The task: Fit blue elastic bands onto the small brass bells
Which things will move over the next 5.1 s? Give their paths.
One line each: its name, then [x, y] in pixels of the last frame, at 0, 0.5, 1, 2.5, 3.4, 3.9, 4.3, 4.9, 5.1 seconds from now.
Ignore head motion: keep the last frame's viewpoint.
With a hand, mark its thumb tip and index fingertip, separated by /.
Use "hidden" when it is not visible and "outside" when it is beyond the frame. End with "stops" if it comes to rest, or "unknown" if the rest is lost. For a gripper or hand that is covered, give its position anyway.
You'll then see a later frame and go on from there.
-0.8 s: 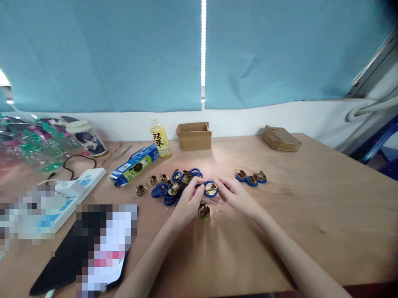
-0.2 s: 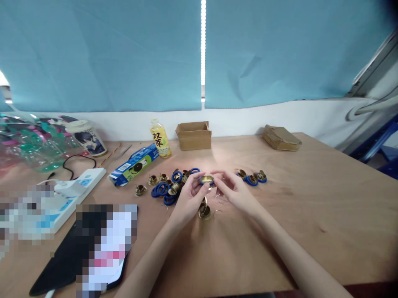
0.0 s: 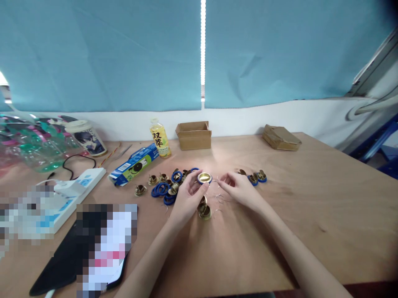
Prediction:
brass bell with blue elastic band: [205, 178] [206, 179] [206, 180] [208, 181] stops
left hand: [210, 183]/[203, 172] [210, 184]/[206, 174] [210, 183]/[207, 174] [214, 189]/[207, 174] [214, 192]/[210, 176] [214, 191]/[209, 174] [211, 191]/[210, 175] [211, 191]/[210, 176] [208, 190]/[212, 176]
right hand: [218, 182]/[221, 185] [219, 202]/[221, 196] [219, 197]/[219, 197] [220, 176]/[220, 178] [220, 176]/[218, 184] [215, 180]/[216, 184] [214, 181]/[216, 186] [211, 184]/[215, 189] [212, 188]/[215, 192]

